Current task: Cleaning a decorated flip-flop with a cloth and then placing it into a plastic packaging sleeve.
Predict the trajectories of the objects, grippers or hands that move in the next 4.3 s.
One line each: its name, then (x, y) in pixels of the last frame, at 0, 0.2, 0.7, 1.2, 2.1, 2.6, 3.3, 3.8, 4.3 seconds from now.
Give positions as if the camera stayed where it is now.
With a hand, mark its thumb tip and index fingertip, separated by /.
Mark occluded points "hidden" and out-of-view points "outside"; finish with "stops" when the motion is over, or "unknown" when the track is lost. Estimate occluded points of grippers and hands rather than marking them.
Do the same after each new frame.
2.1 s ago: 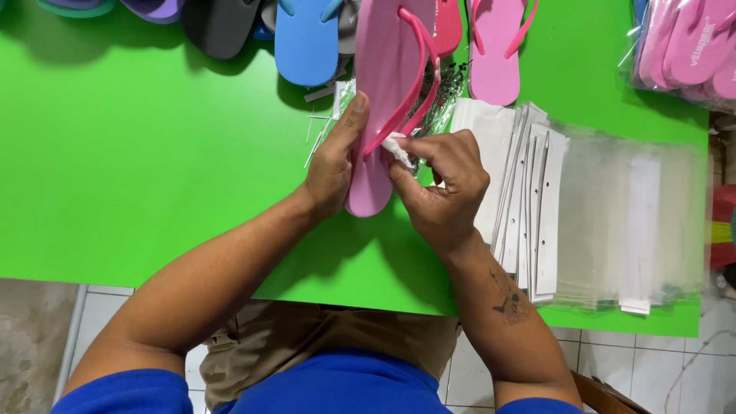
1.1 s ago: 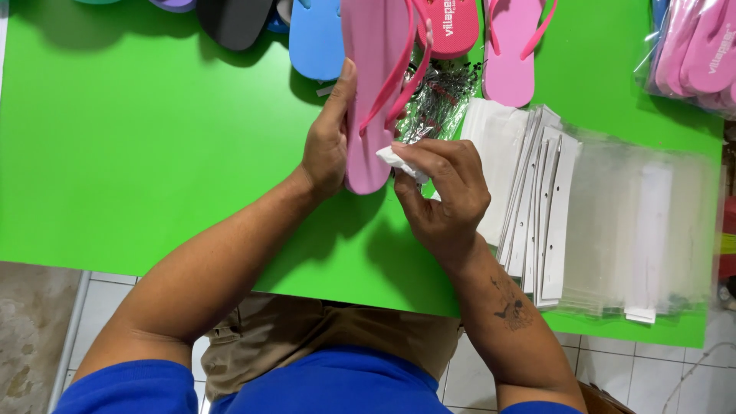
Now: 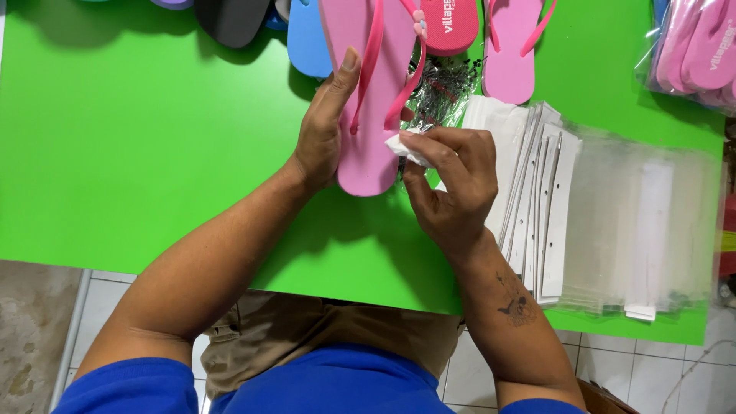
pink flip-flop with pink flower: (374, 58) (364, 55) (371, 59) (377, 81) (397, 164) (385, 151) (388, 168) (390, 138) (390, 104)
crumpled white cloth: (405, 148) (381, 165) (410, 162) (417, 163) (529, 103) (498, 104) (520, 104) (505, 110) (457, 129)
left hand: (354, 57)/(394, 43) (336, 50)/(389, 74) (338, 57)/(361, 44) (393, 90)/(372, 37) (407, 175)/(405, 164) (405, 152)/(399, 141) (401, 175)/(398, 161) (403, 145)/(401, 132) (396, 107)/(400, 82)
right hand: (413, 152)/(407, 135) (383, 168)/(376, 154) (411, 165)/(406, 148) (418, 162)/(407, 151) (523, 94)/(523, 85) (503, 106)/(478, 100) (515, 98)/(516, 89) (494, 107)/(506, 99) (444, 130)/(462, 121)

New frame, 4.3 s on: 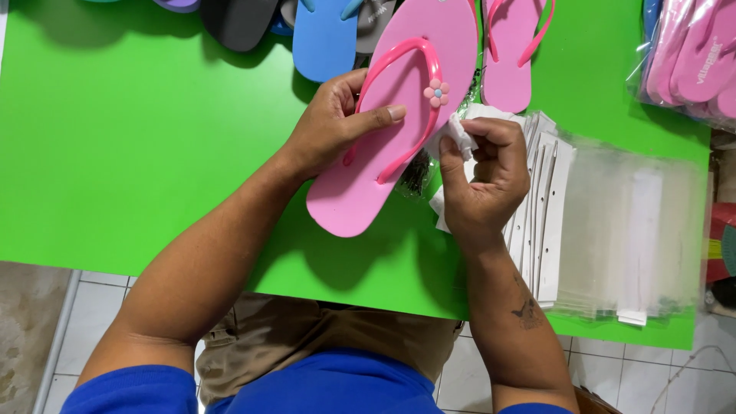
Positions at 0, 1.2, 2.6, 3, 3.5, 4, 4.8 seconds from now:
pink flip-flop with pink flower: (394, 110) (367, 75) (302, 62) (302, 61) (311, 57) (357, 107) (342, 218)
crumpled white cloth: (460, 136) (414, 154) (379, 203) (391, 188) (386, 189) (487, 147) (478, 127)
left hand: (401, 114)/(404, 89) (372, 71)/(357, 51) (301, 48)/(263, 34) (300, 47)/(256, 28) (344, 56)/(259, 16) outside/(338, 21) (383, 189)/(403, 181)
right hand: (448, 137)/(466, 128) (415, 160)/(414, 150) (378, 201)/(372, 198) (393, 183)/(393, 176) (394, 175)/(396, 168) (488, 146)/(489, 135) (470, 117)/(473, 114)

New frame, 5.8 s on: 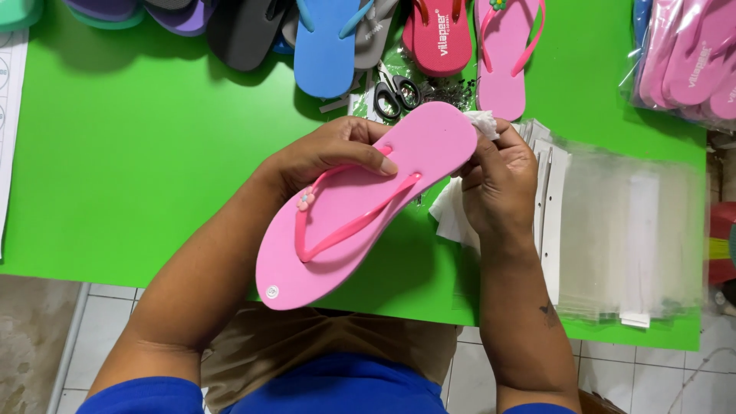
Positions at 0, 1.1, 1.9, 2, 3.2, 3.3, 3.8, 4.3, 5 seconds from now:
pink flip-flop with pink flower: (361, 207) (330, 221) (346, 189) (351, 193) (360, 157) (364, 167) (362, 151) (333, 105) (295, 67)
crumpled white cloth: (483, 123) (461, 135) (481, 132) (489, 127) (429, 174) (446, 151) (419, 163) (423, 166) (403, 175)
left hand: (390, 177)/(418, 161) (374, 199)/(393, 196) (375, 152)/(402, 132) (379, 153)/(405, 132) (372, 106)/(373, 99) (380, 119)/(394, 97) (369, 103)/(376, 87) (311, 51)/(303, 46) (248, 42)/(215, 26)
right hand: (467, 130)/(473, 128) (456, 142)/(463, 116) (476, 136)/(479, 131) (483, 130)/(488, 122) (428, 179)/(430, 173) (444, 152)/(449, 151) (408, 168)/(412, 154) (413, 172)/(420, 158) (396, 179)/(405, 174)

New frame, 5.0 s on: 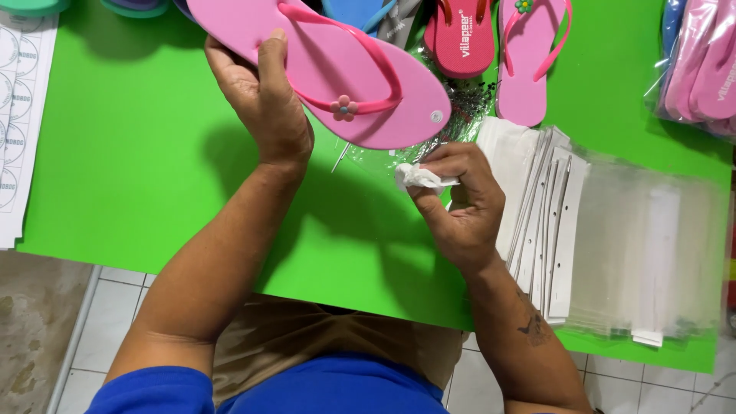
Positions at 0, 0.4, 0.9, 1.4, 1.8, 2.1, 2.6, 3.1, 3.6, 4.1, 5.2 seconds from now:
pink flip-flop with pink flower: (316, 63) (420, 98) (399, 209) (409, 187) (421, 184) (419, 186) (405, 195) (401, 192) (396, 144) (395, 132) (341, 84)
crumpled white cloth: (420, 177) (526, 135) (486, 153) (516, 135) (511, 135) (517, 134) (547, 126) (522, 127) (465, 157) (456, 155) (425, 197)
left hand: (271, 36)/(240, 19) (280, 66)/(359, 37) (420, 221)/(430, 208) (437, 169)/(443, 155) (439, 186)/(448, 133) (447, 173)/(456, 137) (437, 177)/(455, 152) (435, 172)/(452, 149) (410, 110)/(402, 102) (401, 97)/(397, 75) (320, 45)/(303, 28)
right hand: (412, 181)/(422, 177) (519, 135)/(529, 136) (483, 154)/(491, 153) (513, 141)/(522, 143) (507, 138)/(519, 142) (514, 134)/(523, 144) (539, 122)/(548, 128) (516, 129)/(517, 121) (460, 157)/(468, 152) (446, 162)/(455, 142) (419, 204)/(414, 181)

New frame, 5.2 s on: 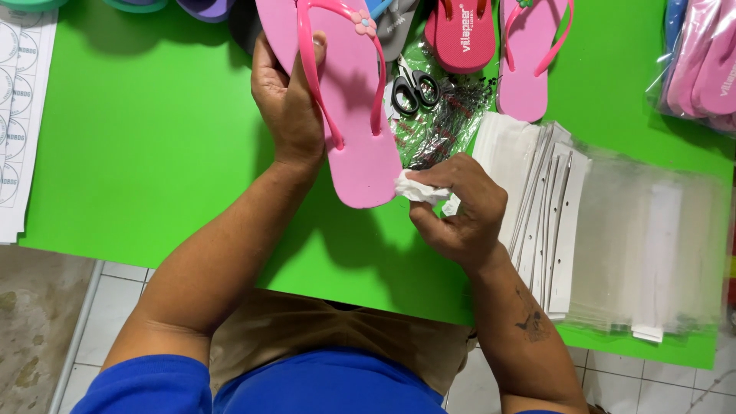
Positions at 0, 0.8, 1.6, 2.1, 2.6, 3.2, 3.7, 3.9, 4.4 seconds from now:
pink flip-flop with pink flower: (339, 78) (380, 156) (387, 169) stops
pink flip-flop with green flower: (528, 46) (528, 46) (528, 46) (528, 46) (528, 46) (530, 33) (573, 1) outside (401, 136)
crumpled white cloth: (423, 191) (448, 154) (444, 149) (481, 131) (561, 109) (570, 33) outside outside (465, 154)
left hand: (318, 38)/(301, 21) (370, 91)/(363, 102) (384, 100)/(348, 120) (372, 88)/(345, 112) (373, 97)/(346, 117) (378, 99)/(346, 111) (373, 95)/(339, 118) (378, 66)/(333, 104) (386, 58)/(397, 73)
right hand: (417, 198)/(412, 175) (434, 160)/(435, 153) (433, 159)/(432, 143) (471, 134)/(473, 134) (548, 113)/(556, 114) (552, 39)/(558, 30) outside outside (454, 158)/(460, 147)

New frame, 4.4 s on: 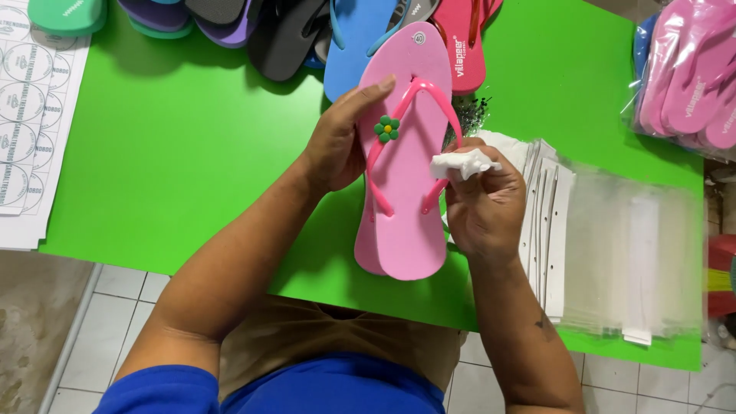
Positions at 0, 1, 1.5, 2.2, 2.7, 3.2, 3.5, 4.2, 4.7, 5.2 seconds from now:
pink flip-flop with green flower: (406, 149) (400, 151) (401, 167) (403, 182) (402, 167) (388, 130) (398, 143) (404, 163) (403, 173) (400, 162)
crumpled white cloth: (463, 164) (456, 171) (503, 140) (472, 166) (465, 169) (424, 198) (428, 187) (497, 152) (461, 163) (436, 189)
left hand: (395, 81)/(404, 94) (370, 77)/(405, 95) (397, 86)/(418, 103) (429, 106)/(438, 135) (392, 94)/(433, 101) (358, 68)/(393, 73) (387, 83)/(414, 93) (393, 92)/(432, 100) (402, 98)/(423, 116) (387, 87)/(404, 112)
right hand: (454, 168)/(459, 159) (450, 178)/(450, 168) (497, 149)/(502, 148) (475, 157)/(471, 147) (468, 163)/(468, 154) (419, 190)/(423, 182) (423, 175)/(422, 166) (491, 157)/(494, 158) (459, 177)/(449, 164) (432, 198)/(420, 182)

